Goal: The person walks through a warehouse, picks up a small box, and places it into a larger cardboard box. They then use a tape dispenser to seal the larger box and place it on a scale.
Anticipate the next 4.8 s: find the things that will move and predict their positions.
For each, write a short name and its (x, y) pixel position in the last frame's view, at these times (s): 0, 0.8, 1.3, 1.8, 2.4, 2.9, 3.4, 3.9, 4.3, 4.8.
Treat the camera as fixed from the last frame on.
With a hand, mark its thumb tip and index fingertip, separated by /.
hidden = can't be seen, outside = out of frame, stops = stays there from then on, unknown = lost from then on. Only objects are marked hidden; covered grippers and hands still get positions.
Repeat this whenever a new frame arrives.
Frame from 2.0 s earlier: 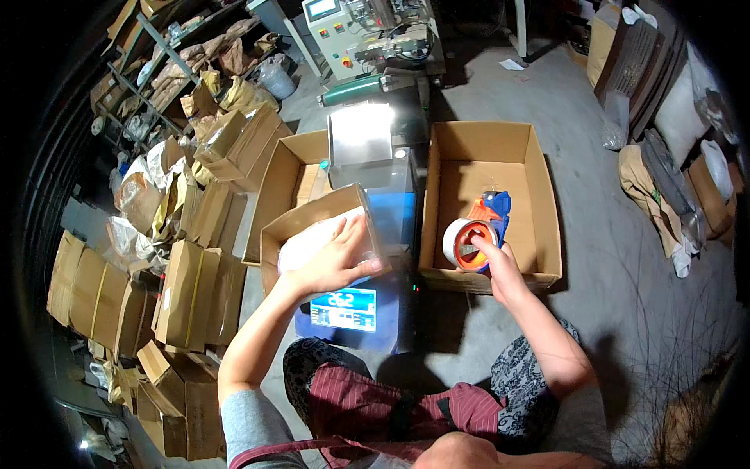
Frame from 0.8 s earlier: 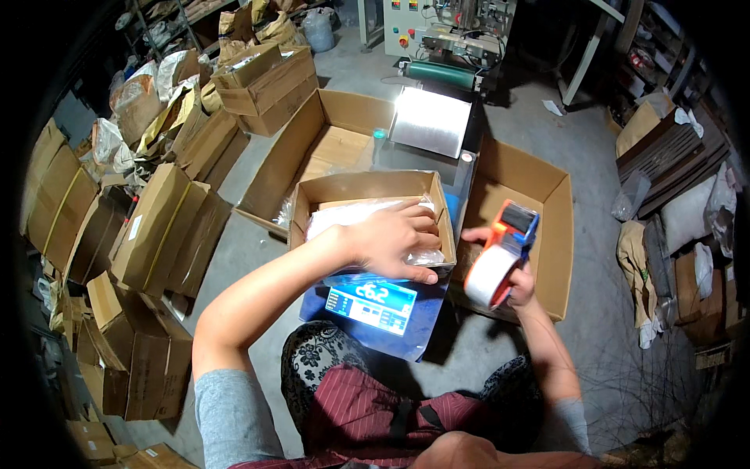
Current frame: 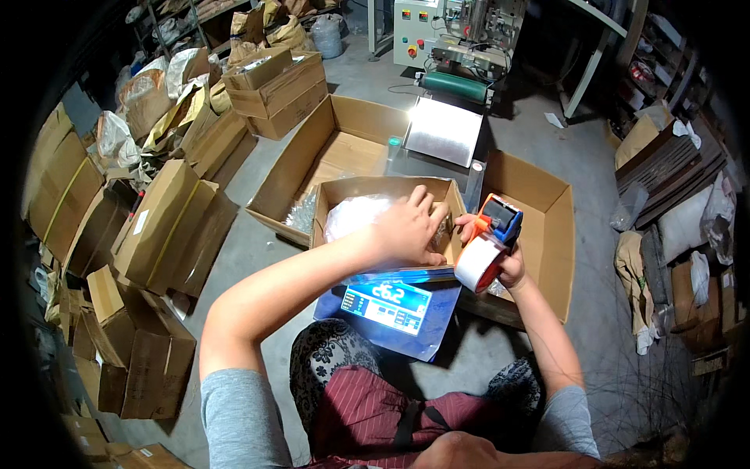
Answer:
small cardboard box with yellow underside: (384, 224) (396, 235) stops
blue and orange tape dispenser: (487, 242) (467, 274) (492, 215) (510, 210) (500, 227) (510, 235) (499, 237) (535, 223) (536, 198) (526, 211)
clear and pink plastic bags: (361, 222) (370, 226) (374, 232) (365, 236) stops
left hand: (439, 259)/(437, 206) (417, 275)/(430, 265) (425, 304)/(445, 277) (410, 298)/(433, 280) (425, 304)/(444, 290) (452, 202)/(458, 237) (458, 227)/(452, 229) (455, 224)/(449, 222) (461, 219)/(449, 221) (463, 223)/(451, 223)
right hand: (490, 254)/(468, 224) (475, 284)/(470, 256) (493, 220)/(483, 212) (513, 214)/(505, 175) (510, 246)/(495, 194) (524, 258)/(514, 202) (518, 260)/(498, 210) (563, 244)/(532, 196) (560, 225)/(528, 164) (543, 238)/(517, 180)

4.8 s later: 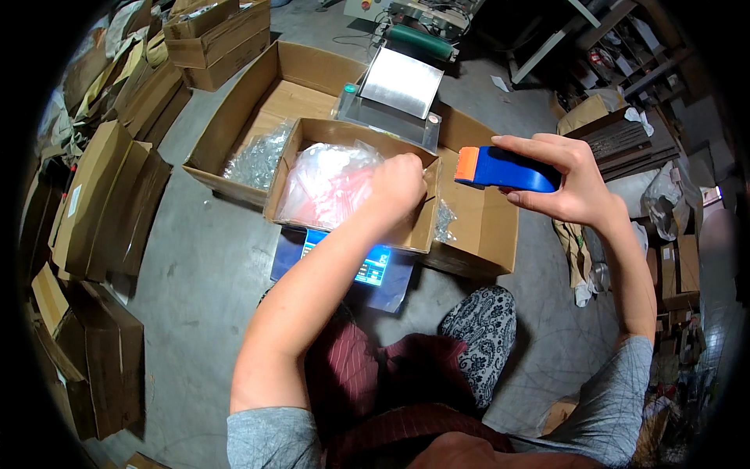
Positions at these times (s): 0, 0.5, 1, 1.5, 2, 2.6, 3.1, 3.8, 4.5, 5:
blue and orange tape dispenser: (506, 170) (504, 160) (496, 153) (498, 140) (494, 150) (516, 176) (512, 197) (441, 91) (547, 118) (568, 161)
left hand: (422, 173)/(409, 173) (415, 174)/(407, 172) (413, 172)/(413, 173) (414, 174)/(414, 174) (416, 169)/(415, 173) (413, 176)/(406, 174) (411, 177)/(404, 173) (413, 174)/(404, 168) (434, 175)/(428, 182) (428, 169)/(440, 174)
right hand: (520, 194)/(502, 142) (521, 182)/(500, 133) (512, 175)/(491, 132) (511, 154)/(492, 114) (505, 167)/(487, 126) (524, 187)/(509, 143) (526, 217)/(524, 175) (439, 93)/(434, 56) (577, 131)/(555, 78) (608, 190)/(590, 109)

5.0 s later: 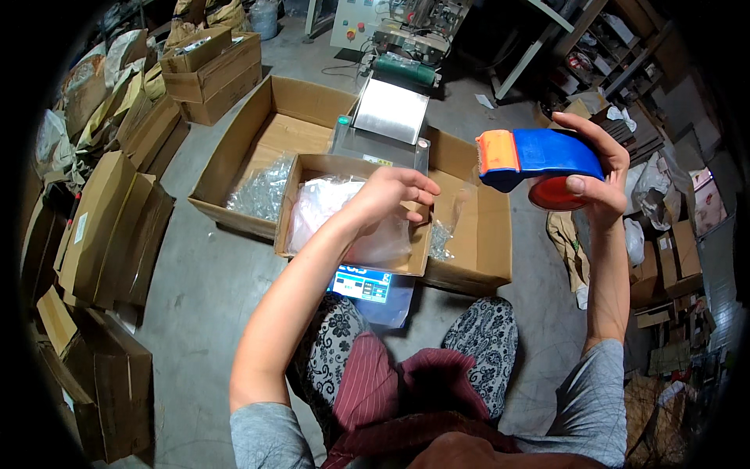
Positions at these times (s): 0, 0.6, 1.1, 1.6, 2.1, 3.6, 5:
small cardboard box with yellow underside: (355, 215) (355, 215) (355, 215) (355, 215) (355, 215) (360, 216) (499, 227)
blue and orange tape dispenser: (541, 165) (568, 167) (575, 188) (583, 206) (580, 216) (550, 283) hidden
clear and pink plastic bags: (343, 219) (343, 219) (343, 219) (343, 219) (343, 219) (369, 224) (486, 231)
left hand: (419, 190)/(431, 193) (433, 238)/(445, 239) (432, 367)/(423, 350) (428, 229)/(456, 254) (463, 251)/(465, 261) (357, 204)/(352, 183) (469, 254)/(441, 242)
right hand: (580, 184)/(558, 115) (608, 191)/(595, 108) (616, 217)/(609, 126) (622, 234)/(618, 140) (618, 246)/(617, 152) (567, 269)/(532, 224) (556, 248)/(553, 250)

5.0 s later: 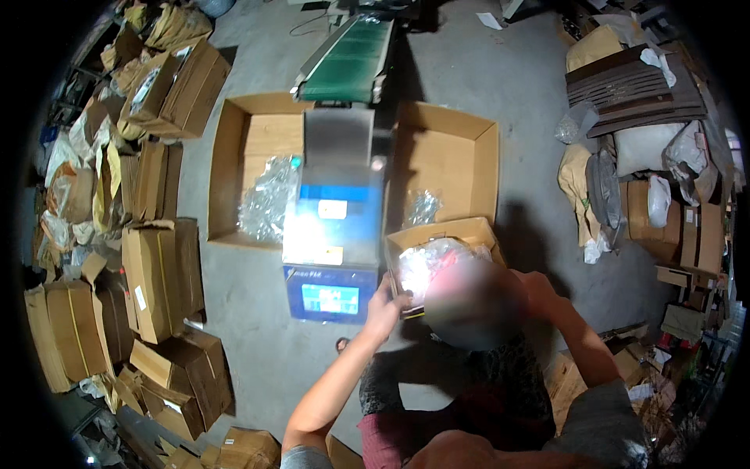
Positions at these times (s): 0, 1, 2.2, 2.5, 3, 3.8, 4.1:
small cardboard box with yellow underside: (445, 264) (458, 215) (350, 312) (356, 299) (344, 270) (344, 263) (344, 263)
blue and orange tape dispenser: hidden (522, 233) (465, 317) (445, 307) (425, 303) (527, 209) (517, 211)
clear and pink plastic bags: (436, 263) (441, 136) stops
left hand: (407, 298)/(394, 273) (429, 256)/(405, 236) (326, 337)/(313, 328) (327, 318)/(308, 304) (327, 278)/(319, 272) (453, 168)/(440, 145) (439, 157)/(429, 144)
right hand: (506, 286)/(505, 282) (508, 229)/(502, 228) (424, 302)/(424, 288) (416, 296)/(427, 290) (398, 280)/(410, 284) (529, 191)/(526, 191) (520, 195)/(516, 198)

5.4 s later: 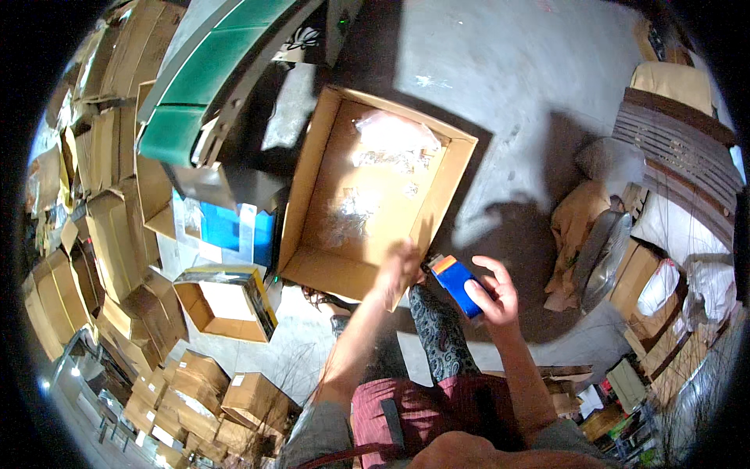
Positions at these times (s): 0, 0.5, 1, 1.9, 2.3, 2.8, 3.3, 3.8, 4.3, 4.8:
small cardboard box with yellow underside: (225, 304) (225, 304) (225, 304) (246, 283) (246, 283) (247, 283) (246, 283) (251, 275) (239, 284) (261, 318)
blue and orange tape dispenser: (457, 286) (420, 377) (314, 414) (244, 334) (238, 330) (237, 330) (232, 330) (230, 332) (242, 324) (263, 377)
left hand: (407, 238)/(414, 244) (354, 289)/(379, 291) (265, 345)/(265, 338) (268, 272)/(272, 266) (266, 270)/(268, 265) (268, 266)/(266, 266) (266, 268)/(268, 270) (272, 258)/(269, 258) (286, 296)/(271, 275) (295, 316)/(291, 305)
right hand: (468, 285)/(475, 260) (447, 397)/(445, 353) (334, 439)/(322, 408) (240, 342)/(236, 312) (233, 336)/(225, 304) (232, 340)/(228, 306) (228, 338)/(223, 306) (224, 340)/(222, 307) (240, 329)/(230, 300) (258, 382)/(241, 353)

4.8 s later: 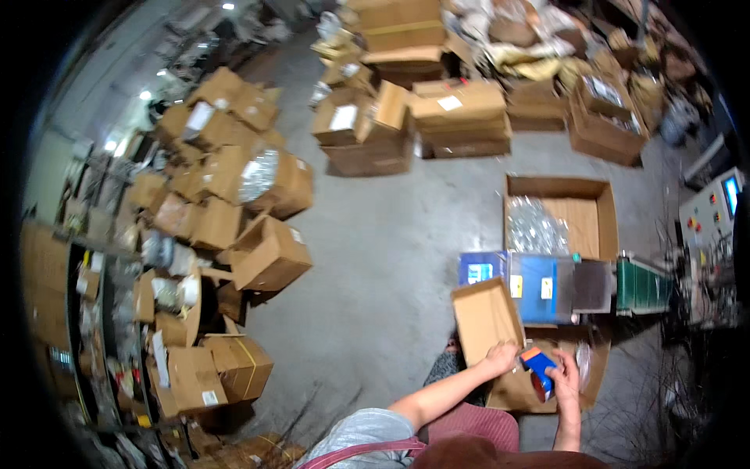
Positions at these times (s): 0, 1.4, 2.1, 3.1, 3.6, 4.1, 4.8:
small cardboard box with yellow underside: (487, 322) outside outside outside outside outside outside
blue and orange tape dispenser: (539, 371) outside outside hidden hidden hidden hidden
left hand: (514, 358)/(515, 351) outside outside outside outside outside outside
right hand: (547, 372)/(553, 354) outside outside unknown

